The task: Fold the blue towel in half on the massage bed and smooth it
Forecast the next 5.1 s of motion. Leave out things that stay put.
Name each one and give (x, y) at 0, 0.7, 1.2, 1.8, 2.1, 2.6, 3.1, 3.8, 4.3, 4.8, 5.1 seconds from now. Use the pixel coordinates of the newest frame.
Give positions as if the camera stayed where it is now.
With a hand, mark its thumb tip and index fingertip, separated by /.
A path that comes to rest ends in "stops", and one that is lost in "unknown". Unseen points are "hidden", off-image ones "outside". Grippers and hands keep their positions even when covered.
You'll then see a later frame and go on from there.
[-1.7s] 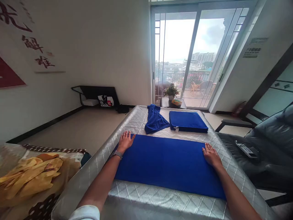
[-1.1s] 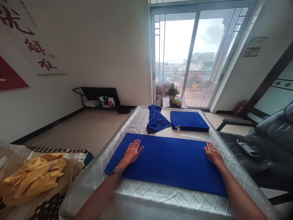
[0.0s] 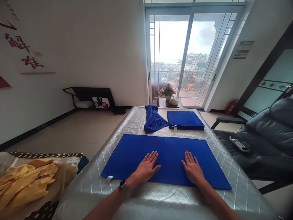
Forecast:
blue towel: (166, 156) (166, 156) (166, 156) (166, 156) (166, 156) (166, 156) (166, 156) (166, 156) (169, 158) (175, 159) (176, 155)
left hand: (159, 167)/(159, 154) (137, 158)/(134, 149) (128, 149)/(124, 143) (134, 147)/(130, 142) (163, 143)/(162, 137) (131, 138)/(127, 135) (137, 137)/(133, 133) (228, 189)/(222, 186) (234, 196)/(227, 195) (238, 187)/(236, 188) (180, 163)/(179, 164)
right hand: (183, 162)/(185, 153) (185, 156)/(186, 149) (198, 154)/(201, 147) (190, 149)/(191, 143) (164, 142)/(165, 137) (200, 145)/(201, 140) (205, 142)/(202, 140) (205, 141)/(204, 141) (206, 140)/(205, 141) (213, 136)/(212, 138) (189, 127)/(186, 127)

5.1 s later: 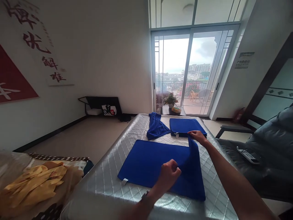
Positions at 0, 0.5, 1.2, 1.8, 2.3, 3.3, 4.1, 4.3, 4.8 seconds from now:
blue towel: (176, 162) (150, 165) (151, 165) (153, 162) (161, 157) (178, 155) (168, 164) (168, 164) (163, 167)
left hand: (178, 169)/(178, 170) (120, 170)/(121, 173) (120, 172)/(121, 174) (117, 164)/(118, 162) (124, 137)/(122, 133) (149, 157)/(154, 153) (139, 178)/(141, 178) (139, 176)/(141, 176) (129, 172)/(132, 169)
right hand: (189, 134)/(187, 134) (142, 133)/(140, 133) (138, 139)/(137, 139) (159, 133)/(157, 131) (190, 128)/(191, 127) (177, 118)/(177, 117) (197, 197)/(195, 197) (196, 196)/(194, 196) (211, 194)/(208, 184)

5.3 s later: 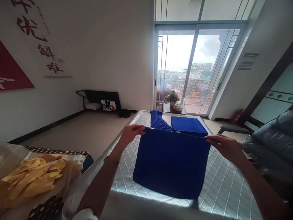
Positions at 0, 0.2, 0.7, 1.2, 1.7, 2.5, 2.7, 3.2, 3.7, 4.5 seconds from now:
blue towel: (171, 163) (177, 135) (170, 156) (170, 159) stops
left hand: (146, 128)/(145, 127) (145, 124)/(143, 122) (147, 167)/(146, 169) (142, 172)/(144, 172) (142, 173)/(143, 174) (194, 181)/(193, 167) (172, 175)/(169, 162) (152, 173)/(146, 161) (164, 168)/(158, 157) (155, 159)/(149, 151)
right hand: (208, 141)/(205, 138) (210, 135)/(208, 130) (197, 179)/(194, 180) (199, 188)/(195, 186) (185, 177)/(187, 167) (187, 180)/(188, 169) (186, 179)/(189, 169) (186, 176)/(188, 167) (184, 162)/(187, 154) (184, 162)/(187, 155)

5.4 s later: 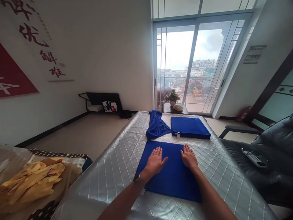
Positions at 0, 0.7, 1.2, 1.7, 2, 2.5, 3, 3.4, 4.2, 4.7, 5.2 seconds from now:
left hand: (167, 157)/(162, 149) (154, 146)/(149, 141) (169, 145)/(164, 140) (175, 149)/(172, 143) (157, 146)/(153, 140) (161, 145)/(155, 140) (178, 156)/(174, 148) (155, 152)/(151, 145) (178, 151)/(174, 145) (164, 147)/(160, 142) (156, 145)/(151, 140)

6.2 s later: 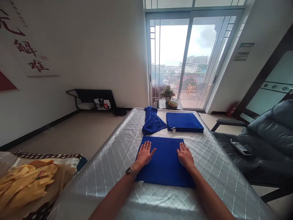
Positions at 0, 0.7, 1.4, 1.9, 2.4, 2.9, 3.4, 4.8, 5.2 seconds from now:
left hand: (156, 149)/(152, 142) (158, 153)/(153, 145) (150, 165)/(148, 153) (148, 167)/(145, 155) (185, 178)/(183, 163) (143, 175)/(139, 161) (145, 175)/(139, 161) (151, 163)/(145, 152) (153, 160)/(147, 151)
right hand: (178, 150)/(181, 144) (180, 161)/(182, 153) (180, 161)/(182, 153) (180, 172)/(182, 162) (181, 176)/(182, 165) (181, 175)/(183, 165) (179, 163)/(181, 154) (178, 157)/(180, 150) (177, 151)/(180, 145)

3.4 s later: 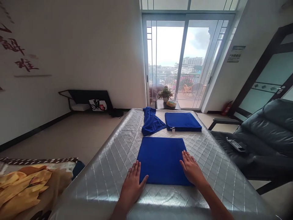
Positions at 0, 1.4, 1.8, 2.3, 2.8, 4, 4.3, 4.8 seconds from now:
left hand: (147, 176)/(141, 161) (152, 163)/(146, 153) (155, 160)/(147, 151) (180, 152)/(177, 145) (152, 149)/(146, 143) (179, 145)/(176, 140) (168, 143)/(164, 138) (152, 141)/(146, 137)
right hand: (181, 161)/(182, 153) (179, 156)/(180, 149) (177, 151)/(180, 144) (179, 152)/(180, 145) (178, 151)/(180, 144) (178, 145)/(179, 139) stops

